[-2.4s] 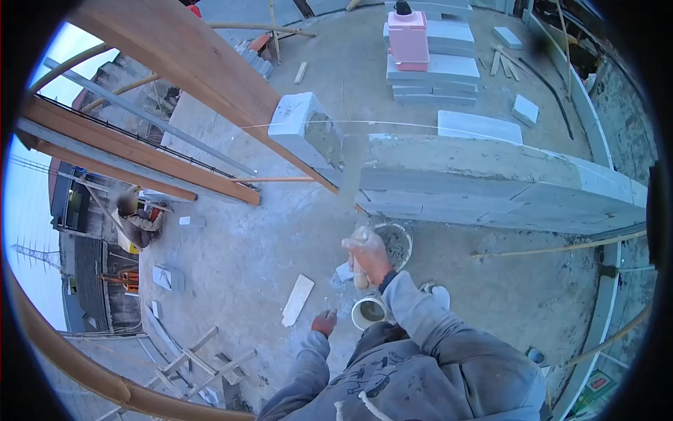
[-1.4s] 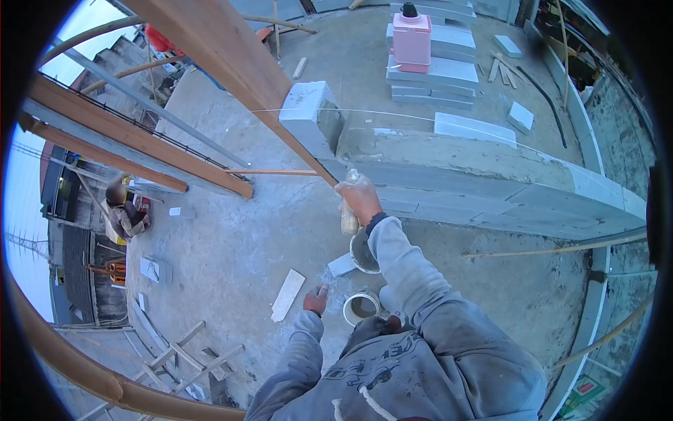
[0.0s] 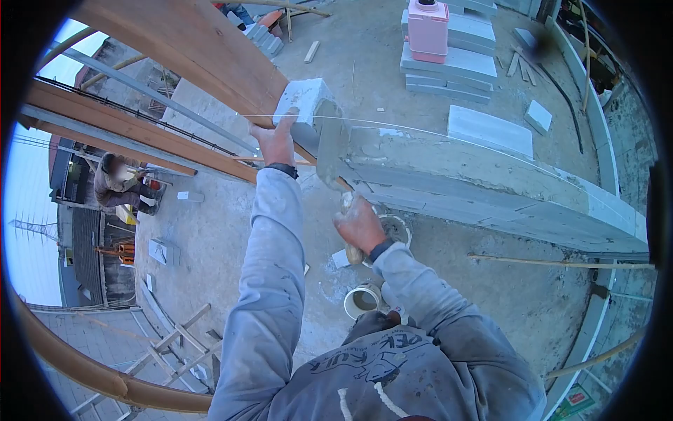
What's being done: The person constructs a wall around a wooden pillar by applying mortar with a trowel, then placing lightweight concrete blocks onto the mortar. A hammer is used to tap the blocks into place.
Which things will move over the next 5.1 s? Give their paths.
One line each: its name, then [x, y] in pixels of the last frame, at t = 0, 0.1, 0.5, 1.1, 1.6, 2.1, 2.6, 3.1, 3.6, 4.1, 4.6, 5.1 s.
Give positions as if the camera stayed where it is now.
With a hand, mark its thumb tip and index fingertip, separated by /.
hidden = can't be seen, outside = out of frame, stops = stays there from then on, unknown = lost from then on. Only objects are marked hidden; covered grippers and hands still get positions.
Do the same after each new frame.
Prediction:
mortar trowel with wooden handle: [330, 174] [332, 184] [330, 165] [336, 165] [357, 180] [332, 190] [370, 254] [361, 180] [324, 180] [383, 245] [394, 250] [390, 251]
right hand: [339, 216]/[352, 196] [345, 232]/[355, 211] [340, 203]/[349, 191] [327, 210]/[330, 203] [361, 219]/[367, 209] [350, 236]/[356, 227] [375, 272]/[379, 260] [354, 201]/[355, 198] [343, 220]/[349, 203] [404, 274]/[408, 261] [411, 281]/[417, 270] [407, 277]/[413, 268]

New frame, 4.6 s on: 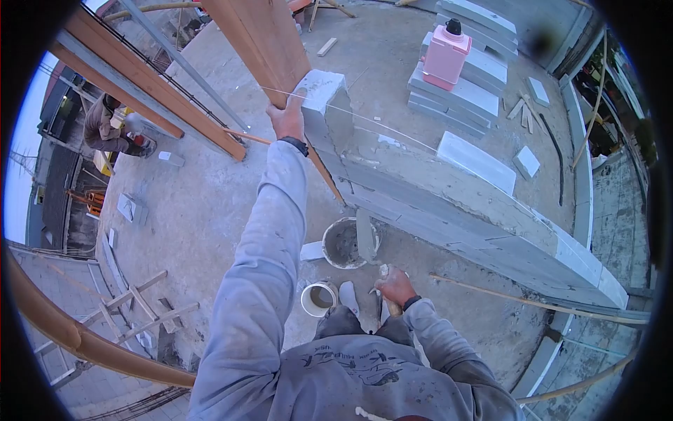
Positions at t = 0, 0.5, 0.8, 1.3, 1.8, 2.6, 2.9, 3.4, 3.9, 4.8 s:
mortar trowel with wooden handle: [367, 250] [363, 250] [372, 255] [402, 277] [393, 233] [352, 229] [350, 234] [405, 281] [358, 246] [340, 254]
small cut white concrete block: [323, 105] [323, 105] [333, 101] [353, 110] [339, 126] [316, 180] [315, 179] [276, 257] [297, 304] [292, 293]
left hand: [301, 91]/[278, 98] [304, 91]/[279, 98] [323, 100]/[292, 113] [345, 111]/[320, 118] [333, 127]/[314, 130] [301, 198]/[276, 196] [319, 207]/[275, 201] [267, 274]/[246, 270] [290, 310]/[277, 318] [290, 299]/[271, 302]
right hand: [378, 283]/[384, 274] [375, 278]/[382, 272] [381, 285]/[388, 278] [394, 290]/[403, 284] [394, 264]/[398, 265] [358, 263]/[361, 254] [356, 263]/[364, 248] [405, 292]/[415, 283] [369, 241]/[372, 242] [349, 268]/[351, 268]

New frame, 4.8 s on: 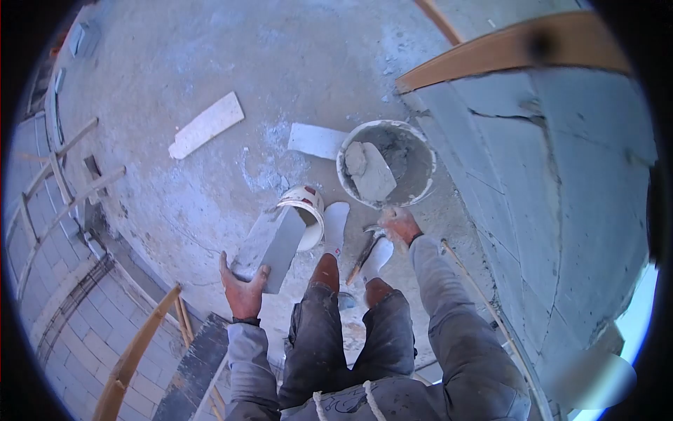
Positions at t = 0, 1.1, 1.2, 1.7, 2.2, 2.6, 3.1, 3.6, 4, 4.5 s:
mortar trowel with wooden handle: [374, 187] [471, 15] [470, 14] [475, 81] [426, 16] [473, 23] [447, 15] [378, 150] stops
small cut white concrete block: [269, 248] [246, 381] [245, 369] [300, 398] [273, 370] [260, 377] [257, 379] [296, 365] outside hidden
left hand: [265, 270]/[223, 255] [243, 408]/[144, 350] [236, 396]/[146, 336] outside/[150, 359] [255, 404]/[154, 328] [241, 411]/[126, 327] [244, 412]/[138, 335] outside/[160, 332] outside unknown

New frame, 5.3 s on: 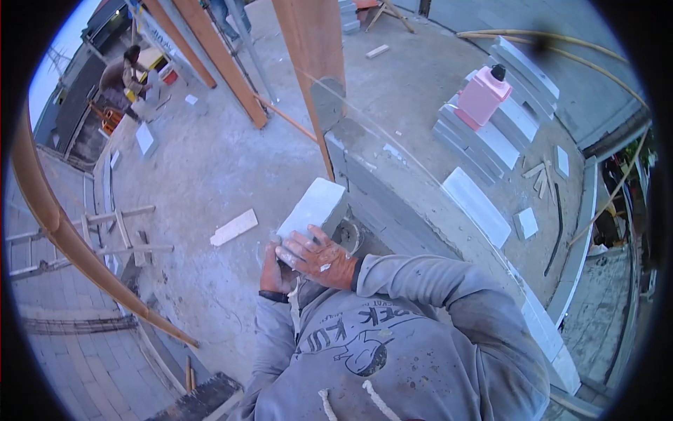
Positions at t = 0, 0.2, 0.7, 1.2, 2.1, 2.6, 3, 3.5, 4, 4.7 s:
mortar trowel with wooden handle: [332, 239] [332, 239] [332, 239] [345, 249] [384, 157] [343, 242] [341, 242] stops
small cut white concrete block: [313, 214] [302, 237] [284, 291] [276, 278] [250, 244] [250, 255] [254, 230] [269, 210] [273, 188] [354, 39]
left hand: [272, 239]/[289, 236] [280, 253]/[286, 254] [272, 299]/[268, 309] [262, 283]/[258, 291] [233, 250]/[224, 251] [233, 259]/[226, 261] [225, 236]/[237, 240] [239, 214]/[262, 218] [216, 197]/[235, 199] [355, 115]/[311, 12]
right hand: [303, 267]/[282, 251] [329, 253]/[328, 226] [326, 246]/[330, 252] [329, 248]/[336, 249] [378, 173]/[386, 160] [340, 255]/[346, 253] [273, 243]/[268, 219] [256, 249]/[240, 227] [268, 194]/[309, 143] [393, 28]/outside

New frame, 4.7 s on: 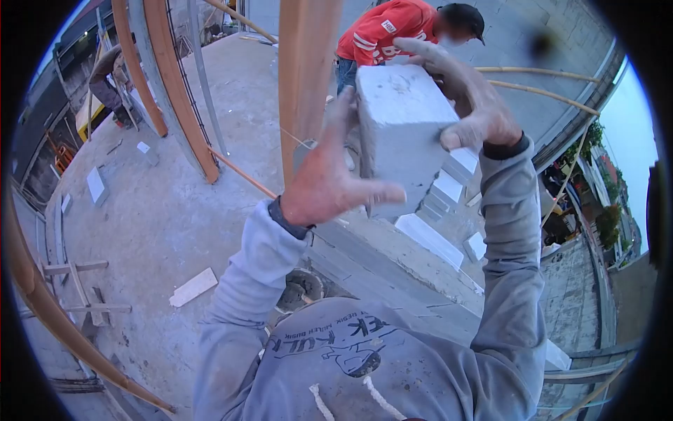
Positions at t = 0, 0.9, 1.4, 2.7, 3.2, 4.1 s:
small cut white concrete block: [403, 135] [399, 108] [337, 157] [319, 158] stops
left hand: [402, 198]/[348, 91] [317, 104]/[301, 87] [328, 209]/[303, 194] [320, 195]/[297, 182] [313, 202]/[301, 195] [313, 203]/[299, 195]
right hand: [451, 144]/[404, 47] [421, 91]/[419, 58] [343, 163]/[358, 127] [332, 155]/[338, 132] [334, 144]/[335, 140] [334, 141]/[334, 142]

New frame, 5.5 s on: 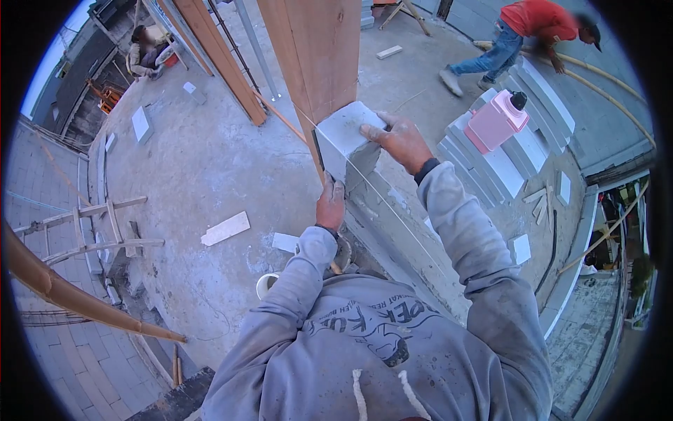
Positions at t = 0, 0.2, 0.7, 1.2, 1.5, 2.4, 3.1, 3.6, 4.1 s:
left hand: [337, 185]/[328, 174] [337, 185]/[328, 173] [338, 184]/[327, 175] [322, 176]/[312, 167] [299, 104]/[284, 86] [316, 108]/[291, 92] [313, 111]/[288, 95] [316, 105]/[292, 88] [315, 109]/[288, 93]
right hand: [365, 129]/[372, 121] [364, 128]/[370, 120] [363, 130]/[371, 122] [368, 120]/[377, 102] [357, 75]/[349, 58] [367, 86]/[359, 72] [374, 73]/[369, 78] [364, 71]/[345, 60] [363, 81]/[346, 74]

